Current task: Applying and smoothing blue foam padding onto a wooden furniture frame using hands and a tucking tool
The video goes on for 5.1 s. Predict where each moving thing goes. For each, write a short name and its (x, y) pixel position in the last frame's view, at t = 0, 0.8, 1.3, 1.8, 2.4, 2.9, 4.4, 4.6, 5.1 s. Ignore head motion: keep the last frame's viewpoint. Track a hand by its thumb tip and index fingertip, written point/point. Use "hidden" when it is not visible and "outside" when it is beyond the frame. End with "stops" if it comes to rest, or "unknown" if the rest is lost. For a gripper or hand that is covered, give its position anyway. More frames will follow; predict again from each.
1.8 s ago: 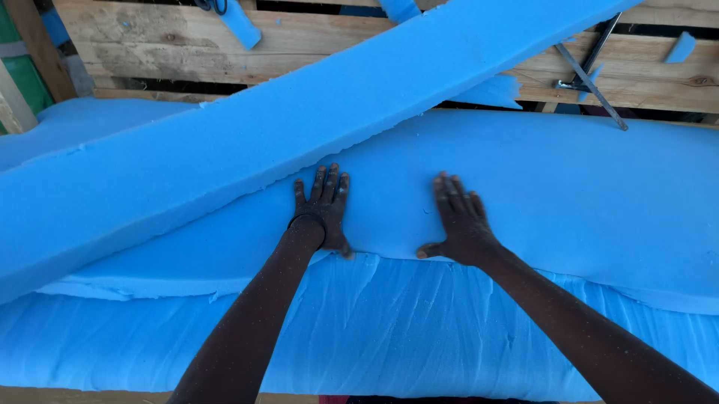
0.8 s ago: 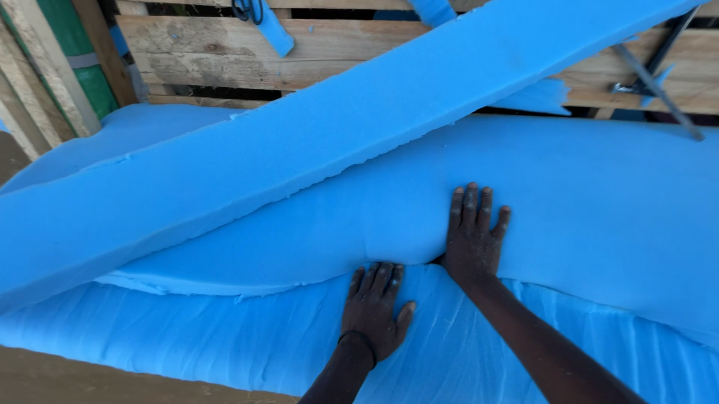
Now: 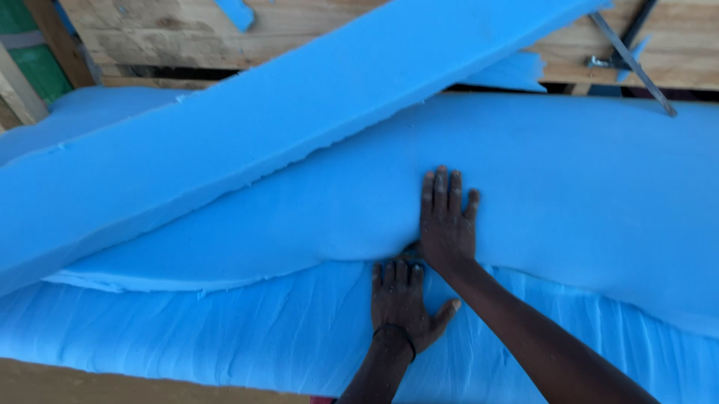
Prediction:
wide smooth blue foam padding sheet: (489, 180) (408, 198) (365, 196) (364, 184) (356, 181) (379, 181) (396, 178) stops
left hand: (458, 301)/(420, 263) (255, 289)/(237, 211) (226, 287)/(220, 195) (226, 203)/(248, 173) (236, 183)/(236, 161) (238, 229)/(241, 167) (244, 198)/(247, 162) (242, 201)/(245, 161) (243, 194)/(247, 158)
right hand: (428, 206)/(430, 174) (384, 264)/(384, 185) (264, 268)/(273, 177) (272, 246)/(271, 171) (289, 204)/(275, 166) (290, 214)/(278, 170) (351, 222)/(340, 170) (353, 253)/(359, 171) (383, 217)/(372, 170)

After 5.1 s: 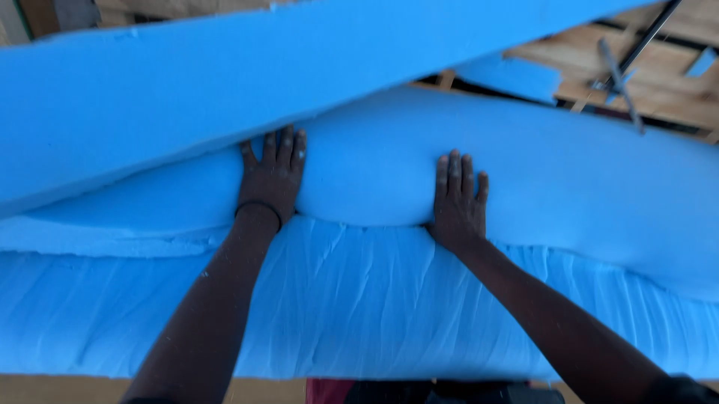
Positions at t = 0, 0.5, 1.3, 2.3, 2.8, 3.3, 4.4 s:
long blue foam strip: (309, 62) (309, 62) (309, 62) (309, 62) (270, 63) hidden outside
wide smooth blue foam padding sheet: (472, 168) (481, 175) (481, 171) (447, 173) (418, 158) (338, 138) (357, 156)
left hand: (290, 178)/(306, 137) (287, 188)/(296, 137) (282, 202)/(293, 132) (300, 181)/(315, 121) (333, 149)/(337, 120) (330, 156)/(325, 115) (214, 259)/(228, 167)

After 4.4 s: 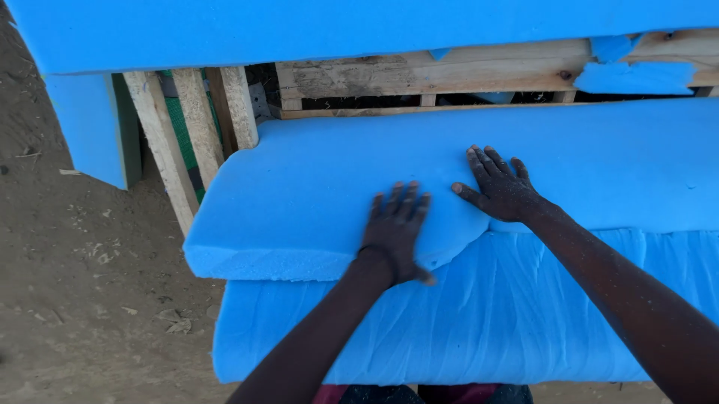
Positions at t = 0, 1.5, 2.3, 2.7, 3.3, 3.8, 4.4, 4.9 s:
wide smooth blue foam padding sheet: (550, 168) (523, 144) (519, 144) (514, 146) (470, 144) (456, 151) (453, 151) (468, 145)
left hand: (431, 278)/(430, 197) (370, 202)/(388, 165) (383, 187)/(396, 157) (382, 224)/(388, 169) (329, 290)/(326, 205) (335, 239)/(317, 163) (321, 198)/(328, 163) (325, 226)/(325, 169)
right hand: (452, 190)/(465, 156) (424, 206)/(427, 147) (428, 212)/(425, 153) (437, 203)/(427, 158) (359, 235)/(361, 162) (355, 238)/(357, 158) (362, 217)/(355, 153) (368, 229)/(356, 160)

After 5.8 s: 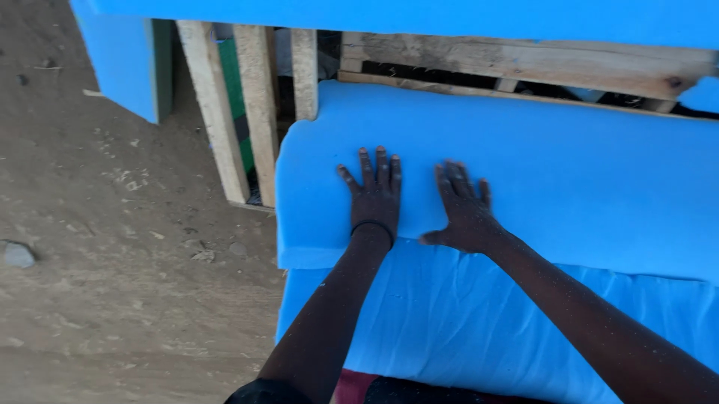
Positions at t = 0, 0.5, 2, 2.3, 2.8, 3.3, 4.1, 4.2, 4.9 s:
wide smooth blue foam padding sheet: (556, 185) (507, 194) (482, 171) (479, 173) (472, 179) (465, 183) (503, 192) (498, 189) (497, 190)
left hand: (388, 212)/(398, 160) (334, 271)/(313, 183) (329, 218)/(329, 168) (326, 205)/(331, 163) (320, 224)/(278, 162) (296, 205)/(284, 171) (311, 210)/(296, 200) (312, 210)/(295, 181) (341, 213)/(267, 201)
right hand: (424, 242)/(436, 169) (374, 246)/(372, 166) (361, 227)/(347, 157) (363, 219)/(347, 155) (355, 215)/(345, 161) (376, 228)/(366, 161) (396, 236)/(399, 163) (395, 234)/(396, 162) (401, 230)/(399, 158)

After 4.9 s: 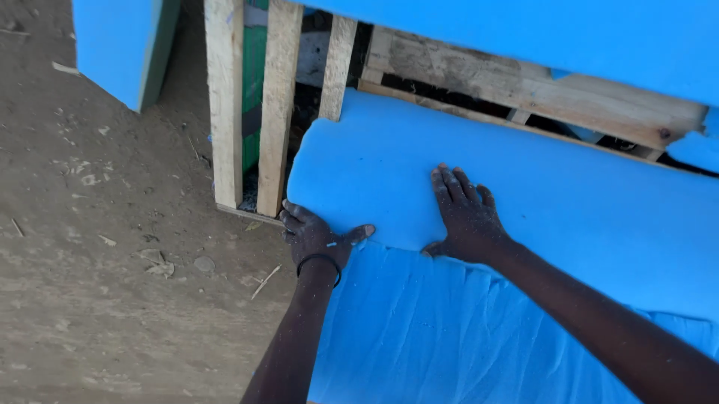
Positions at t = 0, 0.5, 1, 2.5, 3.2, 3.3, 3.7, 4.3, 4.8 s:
wide smooth blue foam padding sheet: (550, 213) (564, 215) (646, 238) outside stops
left hand: (369, 226)/(283, 205) (376, 233)/(290, 206) (449, 261)/(456, 188) (602, 393)/(564, 359) (567, 391)/(547, 377) (568, 391)/(550, 378) (561, 380)/(543, 366) outside/(547, 379) outside/(547, 380)
right hand: (425, 251)/(431, 174) (433, 211)/(446, 181) (472, 267)/(511, 198) (660, 360)/(706, 360) outside outside outside outside outside

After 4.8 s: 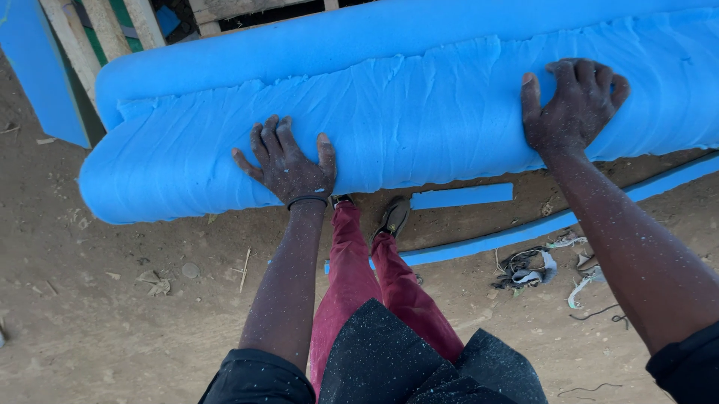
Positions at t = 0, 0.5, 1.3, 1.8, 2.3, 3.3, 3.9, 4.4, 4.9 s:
wide smooth blue foam padding sheet: (421, 25) (421, 25) (421, 25) (421, 25) (421, 25) (421, 25) (421, 25) outside outside
left hand: (322, 133)/(290, 123) (323, 135)/(291, 123) (325, 139)/(294, 127) (325, 139)/(292, 127) (323, 138)/(290, 127) (323, 131)/(290, 128) (648, 75)/(603, 48) outside outside
right hand: (528, 73)/(549, 67) (530, 76)/(550, 72) (527, 80)/(554, 52) unknown

